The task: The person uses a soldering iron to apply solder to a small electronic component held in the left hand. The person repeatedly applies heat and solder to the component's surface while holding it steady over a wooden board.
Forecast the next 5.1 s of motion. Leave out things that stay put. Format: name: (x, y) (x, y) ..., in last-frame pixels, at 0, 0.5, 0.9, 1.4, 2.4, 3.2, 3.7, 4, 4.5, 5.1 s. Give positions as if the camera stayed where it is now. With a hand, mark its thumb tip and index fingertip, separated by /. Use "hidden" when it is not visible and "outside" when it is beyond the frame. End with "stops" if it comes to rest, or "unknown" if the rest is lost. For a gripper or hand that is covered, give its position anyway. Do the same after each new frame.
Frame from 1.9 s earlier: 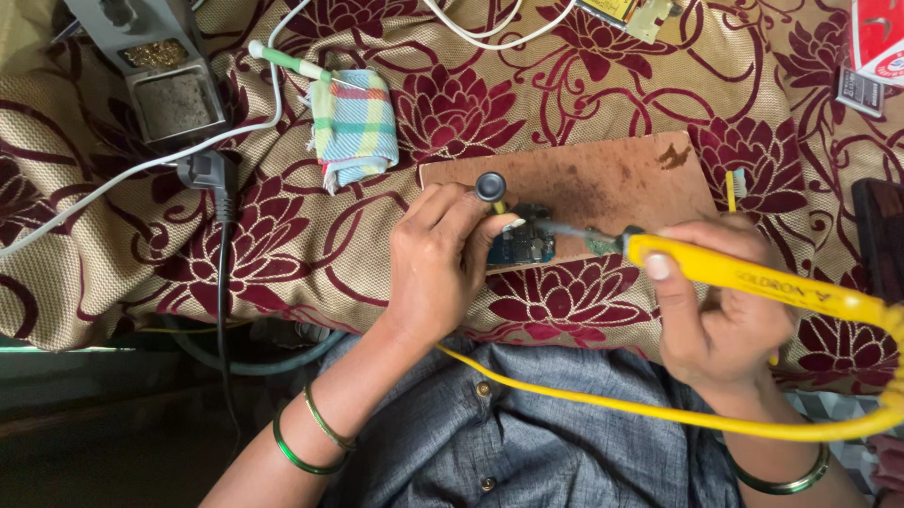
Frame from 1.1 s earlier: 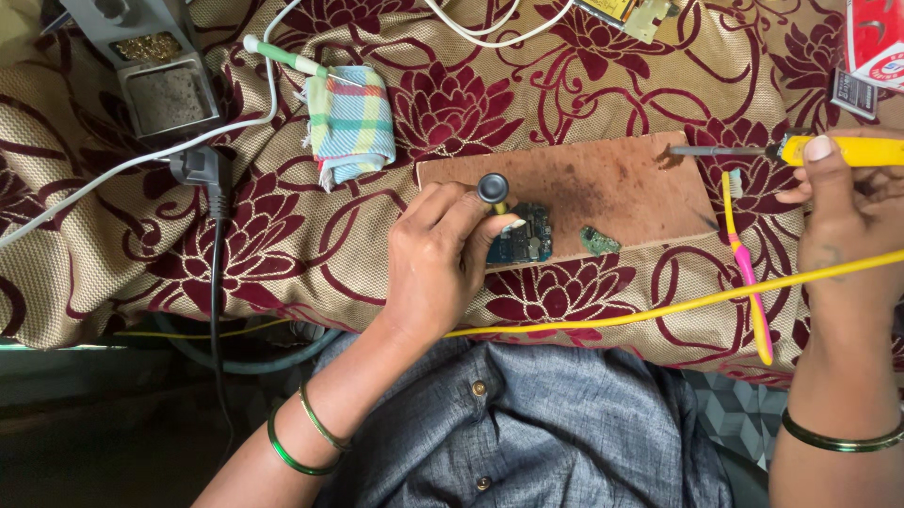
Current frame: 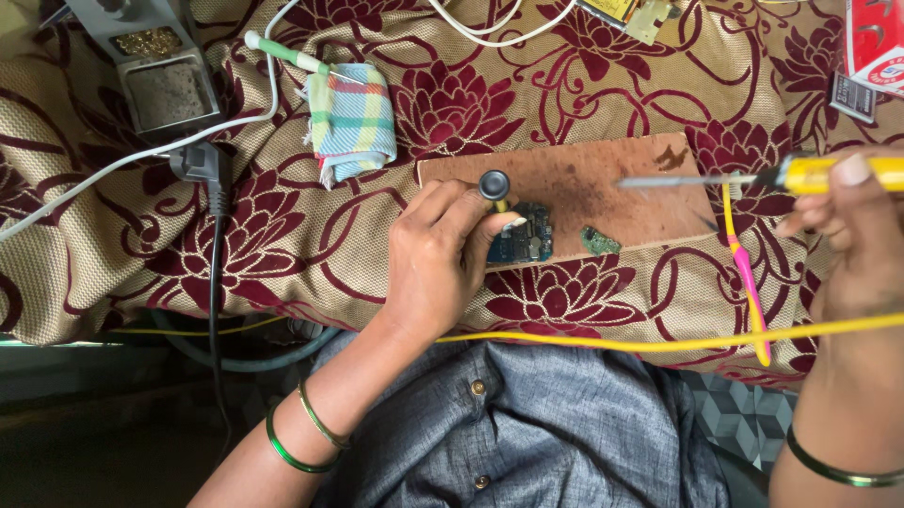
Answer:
yellow soldering iron: (833, 175) (718, 221) (717, 220) (714, 220) (720, 236) (722, 246) (709, 249) (714, 234) (714, 249) (711, 249)
right hand: (852, 171)/(832, 180) (700, 209)/(699, 199) (700, 212)/(702, 202) (693, 223)/(698, 199) (706, 226)/(709, 213) (705, 240)/(713, 223) (679, 248)/(685, 230) (683, 239)/(693, 221) (692, 241)/(703, 220) (684, 248)/(692, 228)

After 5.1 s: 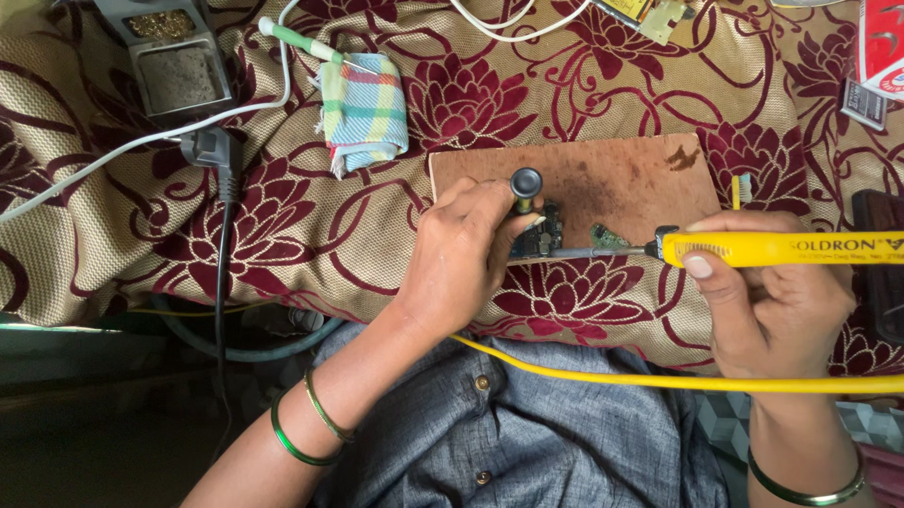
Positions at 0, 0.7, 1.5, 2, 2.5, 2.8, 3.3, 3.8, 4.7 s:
yellow soldering iron: (723, 250) (721, 250) (731, 241) (731, 244) (732, 238) (731, 236) (723, 244) (724, 239) (734, 226)
right hand: (696, 248)/(705, 228) (690, 249)/(701, 229) (714, 235)/(721, 215) (711, 240)/(718, 219) (709, 232)/(717, 216) (706, 232)/(713, 216) (701, 240)/(708, 224) (700, 241)/(705, 217) (715, 215)/(725, 208)

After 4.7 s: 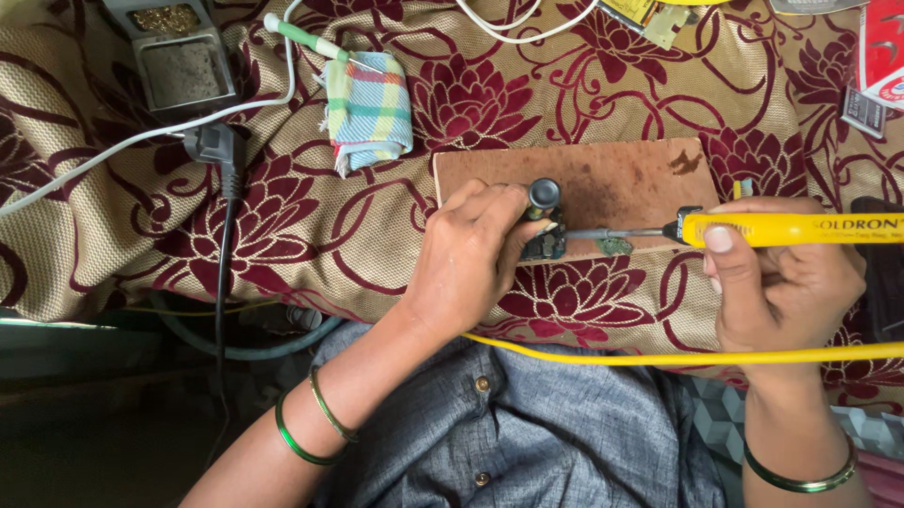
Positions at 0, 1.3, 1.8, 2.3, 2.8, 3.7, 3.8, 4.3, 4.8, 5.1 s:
yellow soldering iron: (739, 230) (731, 232) (720, 237) (720, 235) (739, 221) (721, 222) (721, 223) (725, 222) (740, 230) (731, 233)
right hand: (721, 219)/(730, 212) (710, 225)/(719, 215) (687, 240)/(700, 211) (687, 239)/(699, 214) (718, 216)/(722, 209) (690, 222)/(697, 206) (691, 222)/(698, 207) (696, 222)/(701, 208) (716, 229)/(721, 215) (704, 231)/(709, 217)

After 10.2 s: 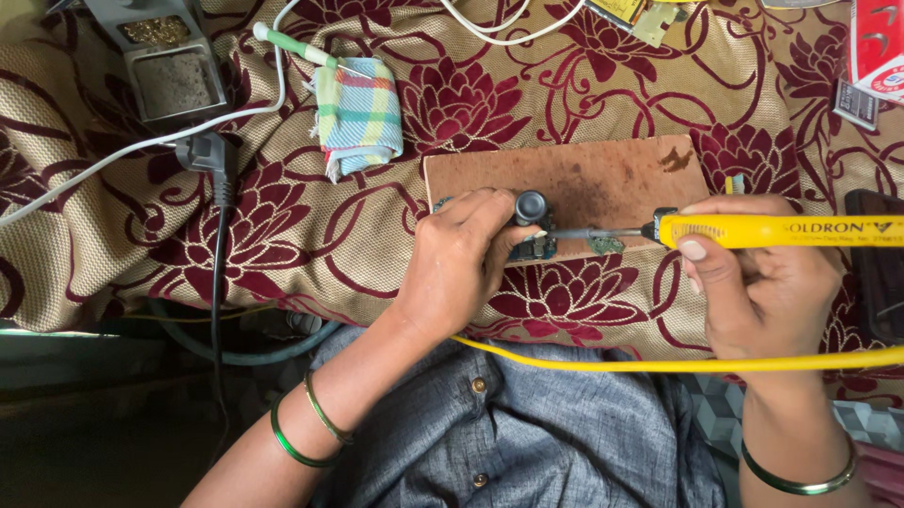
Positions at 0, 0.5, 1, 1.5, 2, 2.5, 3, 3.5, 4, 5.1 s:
yellow soldering iron: (720, 231) (712, 232) (710, 231) (712, 229) (721, 269) (712, 272) (722, 261) stops
yellow precision screwdriver with black cap: (528, 212) (528, 210) (526, 209) (529, 214) (489, 190) stops
left hand: (529, 230)/(515, 209) (527, 230)/(513, 212) (521, 228)/(516, 209) (533, 232)/(516, 212) (518, 213)/(499, 198) stops
right hand: (691, 230)/(699, 217) (678, 235)/(683, 211) (678, 235)/(686, 214) (679, 229)/(686, 217) (683, 259)/(693, 241) (669, 265)/(679, 249) (680, 247)/(684, 239) (700, 253)/(709, 241) (690, 251)/(695, 246) (692, 254)/(700, 236)

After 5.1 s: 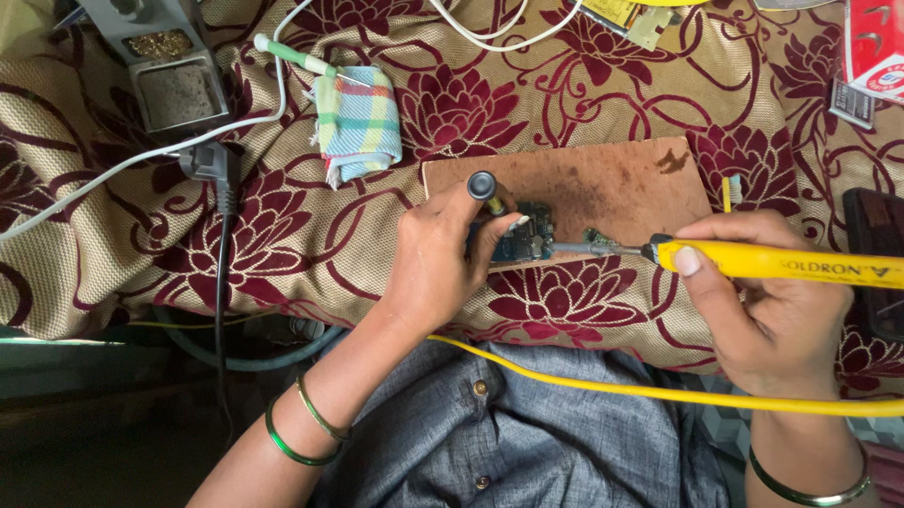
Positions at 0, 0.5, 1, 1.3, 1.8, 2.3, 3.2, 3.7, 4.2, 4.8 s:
yellow soldering iron: (719, 258) (715, 269) (711, 271) (706, 260) (876, 162) (854, 158) (853, 160) (816, 191) (724, 226) (715, 229)
right hand: (685, 254)/(693, 236) (681, 265)/(685, 244) (675, 272)/(683, 256) (659, 262)/(675, 254) (894, 163)/(871, 173) (848, 143)/(838, 156) (851, 164)/(841, 186) (830, 185)/(808, 201) (701, 219)/(696, 220) (685, 234)/(685, 209)

